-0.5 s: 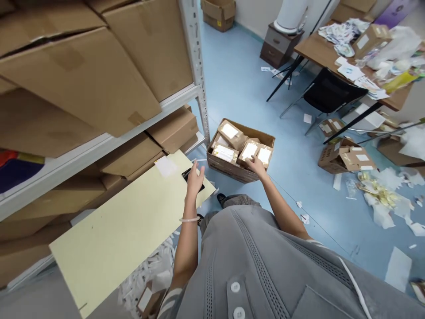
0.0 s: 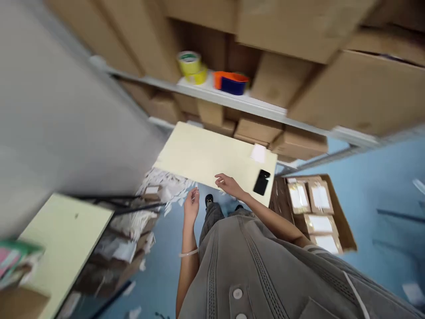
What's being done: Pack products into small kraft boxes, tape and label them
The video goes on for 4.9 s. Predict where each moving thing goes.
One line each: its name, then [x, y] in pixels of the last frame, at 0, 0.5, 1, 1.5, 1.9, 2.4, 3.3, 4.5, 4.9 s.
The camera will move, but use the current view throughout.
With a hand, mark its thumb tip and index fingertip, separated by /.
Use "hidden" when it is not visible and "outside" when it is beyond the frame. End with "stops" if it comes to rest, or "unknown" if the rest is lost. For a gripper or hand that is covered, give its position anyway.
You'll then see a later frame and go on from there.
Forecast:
left hand: [199, 192]/[199, 190] [122, 223]/[127, 219] [60, 244]/[68, 237] outside outside outside outside outside outside
right hand: [217, 183]/[215, 178] [140, 196]/[143, 191] [101, 187]/[111, 183] outside/[8, 255] outside outside outside outside outside

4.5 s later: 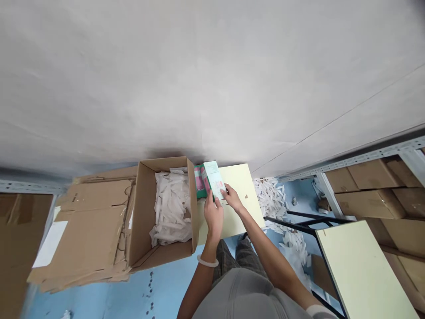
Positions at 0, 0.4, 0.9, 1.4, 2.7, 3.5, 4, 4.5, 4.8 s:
green and white product box: [214, 180] [254, 191] [373, 265] outside outside [417, 314] outside outside outside
left hand: [217, 198]/[214, 190] [258, 214]/[257, 204] [376, 291]/[376, 280] outside outside/[421, 312] outside outside [418, 316]/outside [419, 317]/outside
right hand: [220, 191]/[219, 187] [264, 210]/[258, 202] [385, 294]/[363, 275] outside outside outside/[416, 304] outside outside outside

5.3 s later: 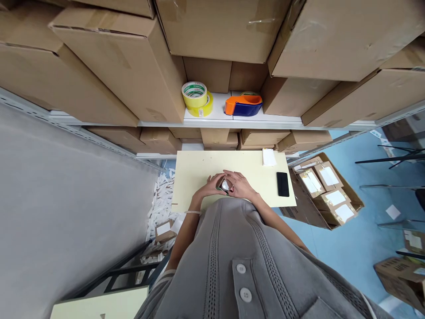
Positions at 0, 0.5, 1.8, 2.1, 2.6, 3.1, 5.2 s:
pink bottle: hidden hidden [229, 179] [229, 181] [228, 182] [229, 181] [238, 168]
left hand: [227, 195]/[227, 175] [228, 194]/[228, 176] [229, 192]/[228, 170] [227, 186]/[229, 174] stops
right hand: [230, 191]/[223, 180] [232, 187]/[225, 179] [232, 186]/[229, 174] [231, 186]/[230, 176] [229, 187]/[228, 176] [230, 187]/[230, 176] [260, 150]/[255, 153]

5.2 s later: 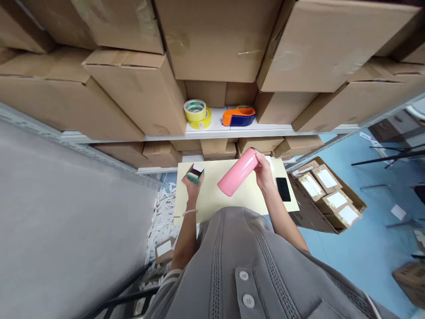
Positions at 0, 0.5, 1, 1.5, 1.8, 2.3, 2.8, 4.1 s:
pink bottle: [238, 172] [239, 161] [239, 164] [246, 173] [245, 167] [229, 168] [237, 163] [226, 169]
right hand: [257, 154]/[253, 157] [263, 144]/[256, 148] [247, 147]/[243, 148] [249, 150]/[240, 152] [238, 165]/[232, 168] [243, 165]/[237, 175] [278, 155]/[261, 160] [233, 161]/[241, 147]

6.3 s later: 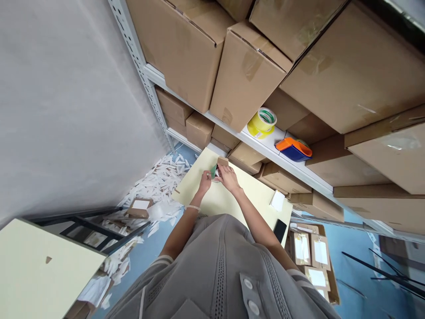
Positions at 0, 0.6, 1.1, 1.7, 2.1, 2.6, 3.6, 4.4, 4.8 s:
left hand: [213, 173]/[212, 173] [220, 157]/[223, 160] [218, 170]/[222, 167] [218, 174]/[223, 167] [218, 176]/[222, 169] [216, 174]/[214, 166] [212, 163]/[208, 154] outside unknown
right hand: [217, 177]/[217, 164] [228, 177]/[231, 172] [230, 172]/[226, 168] [225, 177]/[224, 168] [224, 177]/[224, 169] [223, 173]/[223, 170] [227, 173]/[229, 168] [189, 233]/[185, 211] outside/[120, 315]

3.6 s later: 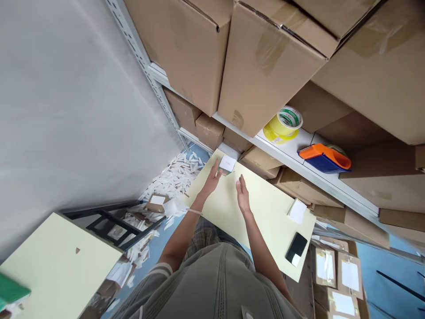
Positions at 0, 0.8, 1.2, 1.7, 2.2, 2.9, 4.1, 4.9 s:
left hand: [221, 170]/[217, 159] outside outside unknown
right hand: [237, 182]/[241, 175] [191, 252]/[190, 224] outside outside unknown

